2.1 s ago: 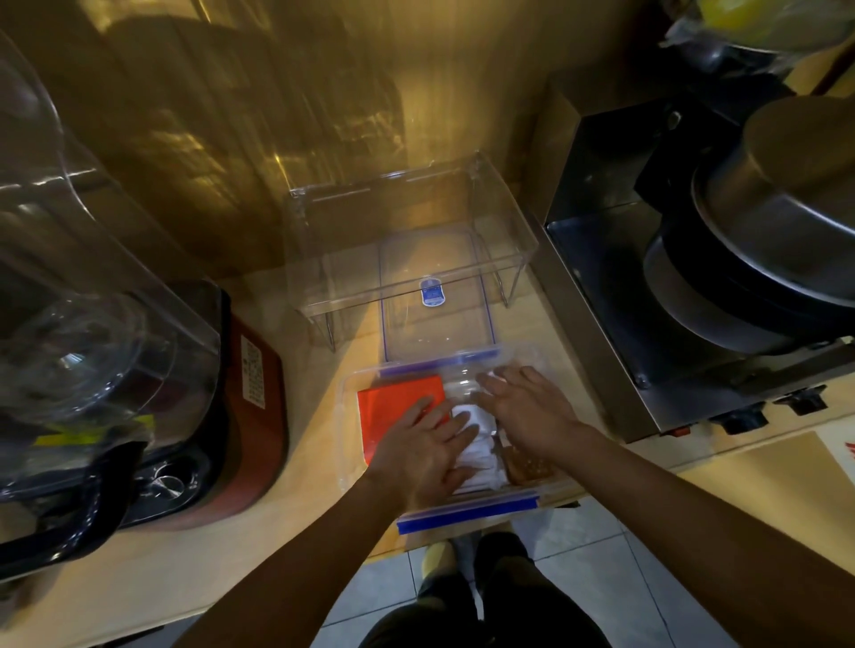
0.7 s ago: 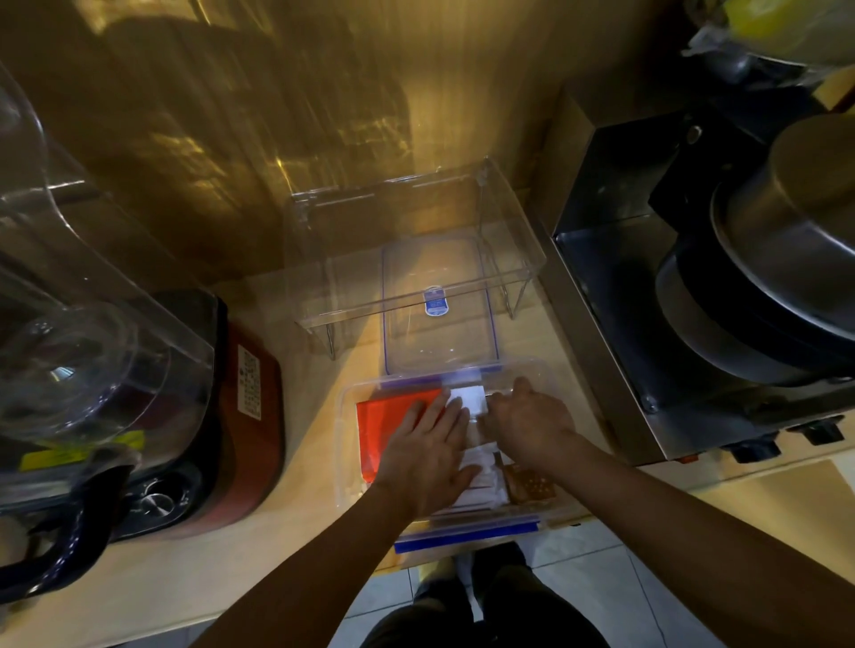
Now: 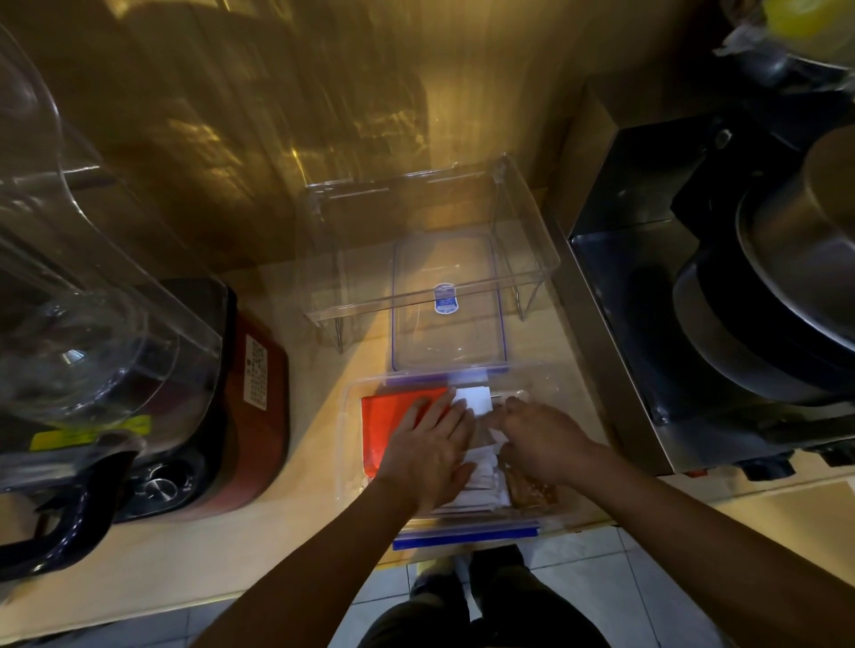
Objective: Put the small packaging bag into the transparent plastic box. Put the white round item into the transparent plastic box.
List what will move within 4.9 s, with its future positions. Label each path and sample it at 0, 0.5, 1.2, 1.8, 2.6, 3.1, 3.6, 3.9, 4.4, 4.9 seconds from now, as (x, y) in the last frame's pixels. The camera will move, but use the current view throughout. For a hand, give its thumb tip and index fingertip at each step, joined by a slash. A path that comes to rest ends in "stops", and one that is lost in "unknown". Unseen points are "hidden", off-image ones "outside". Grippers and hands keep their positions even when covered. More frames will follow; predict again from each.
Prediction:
white round item: hidden (480, 427) (474, 422) (489, 430) (488, 435) (488, 435) (487, 436) (488, 435) (483, 445) (483, 445)
small brown and white packaging bag: (530, 490) (530, 490) (530, 490) (530, 490) (530, 490) (530, 490) (514, 479) (511, 478) (516, 478) (526, 483)
left hand: (476, 457)/(472, 406) (469, 438)/(468, 406) (475, 437)/(472, 412) (468, 472)/(472, 440) (470, 462)/(473, 423) (468, 479)/(472, 433) (471, 473)/(472, 431) (468, 463)/(473, 424) (470, 455)/(470, 419) (404, 330)/(375, 342)
right hand: (497, 444)/(474, 417) (481, 440)/(477, 416) (468, 434)/(456, 396) (472, 444)/(484, 442) (498, 434)/(492, 419) (493, 425)/(489, 414) (497, 436)/(485, 432) (502, 463)/(502, 446) (508, 457)/(501, 435) (476, 342)/(490, 345)

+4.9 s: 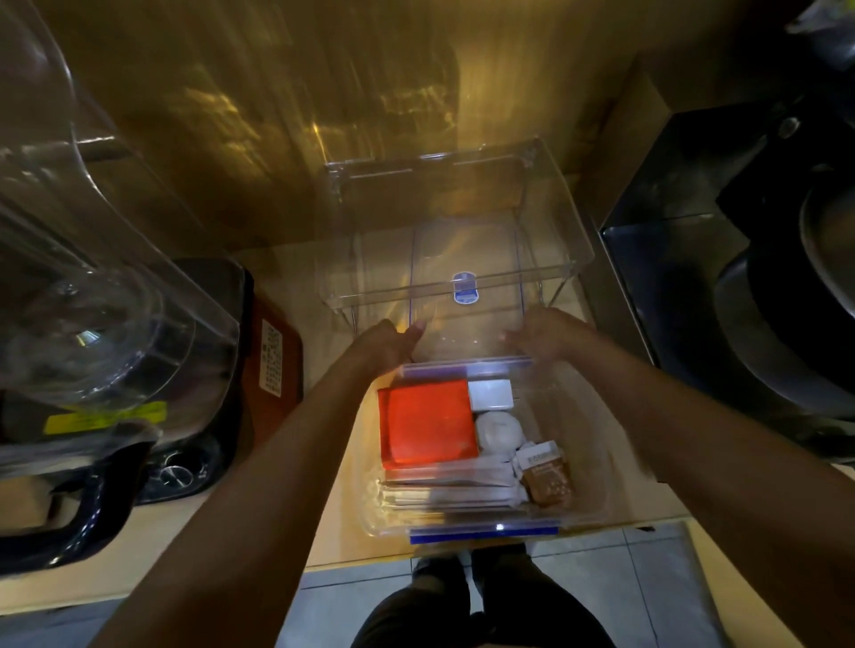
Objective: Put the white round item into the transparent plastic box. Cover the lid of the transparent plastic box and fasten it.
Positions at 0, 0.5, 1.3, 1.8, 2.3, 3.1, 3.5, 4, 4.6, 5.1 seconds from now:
transparent plastic box with blue latches: (478, 452) (478, 452) (478, 452) (478, 452) (478, 452) (478, 452) (477, 445) (472, 411) (474, 411) (472, 419)
clear lid with blue rim and label: (465, 289) (461, 287) (461, 265) (458, 293) (516, 365) (484, 445) (475, 421) (469, 392) (469, 394) (469, 404)
left hand: (423, 320)/(391, 330) (414, 311)/(420, 306) (418, 318)/(420, 308) (454, 353)/(465, 353) (393, 353)/(417, 353) (384, 422)/(370, 388) (377, 406)/(366, 373) (371, 391)/(350, 362) (441, 410)/(417, 354) (448, 426)/(430, 371)
right hand: (497, 335)/(510, 339) (495, 330)/(495, 330) (515, 311)/(519, 289) (544, 306)/(553, 287) (634, 342)/(615, 322) (574, 434)/(591, 382) (560, 405)/(578, 354) (547, 360)/(560, 332) (526, 384)/(557, 322) (506, 338)/(524, 319)

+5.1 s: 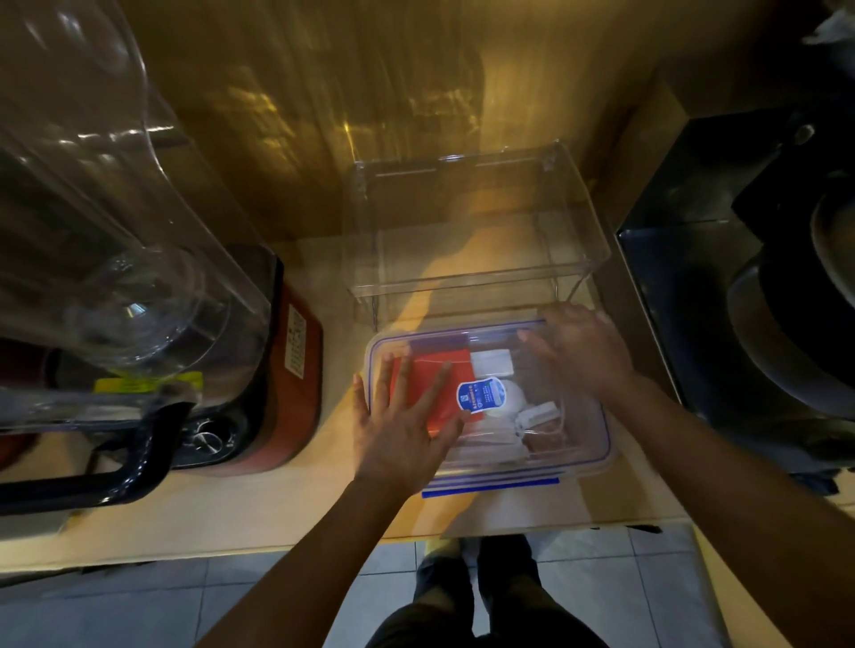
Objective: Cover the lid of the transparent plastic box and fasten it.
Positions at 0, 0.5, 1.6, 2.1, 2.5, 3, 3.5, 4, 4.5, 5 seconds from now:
transparent plastic box with blue latches: (485, 408) (484, 404) (484, 404) (484, 404) (484, 404) (484, 404) (484, 406) (492, 436) (501, 254) (464, 166)
clear lid with blue rim and label: (482, 394) (483, 395) (480, 393) (481, 392) (481, 394) (480, 393) (479, 393) (483, 395) (495, 184) (459, 129)
left hand: (462, 412)/(446, 359) (459, 408)/(442, 356) (449, 516)/(504, 465) (476, 491)/(501, 463) (500, 482)/(521, 446) (501, 484)/(522, 446) (409, 394)/(380, 381) (379, 405)/(357, 394) (335, 205)/(336, 192) (370, 160)/(325, 129)
right hand: (520, 333)/(539, 316) (496, 328)/(508, 297) (479, 331)/(478, 306) (473, 333)/(480, 319) (464, 333)/(460, 318) (466, 329)/(461, 313) (560, 356)/(554, 376) (576, 379)/(573, 394) (648, 168)/(637, 171) (566, 104)/(566, 87)

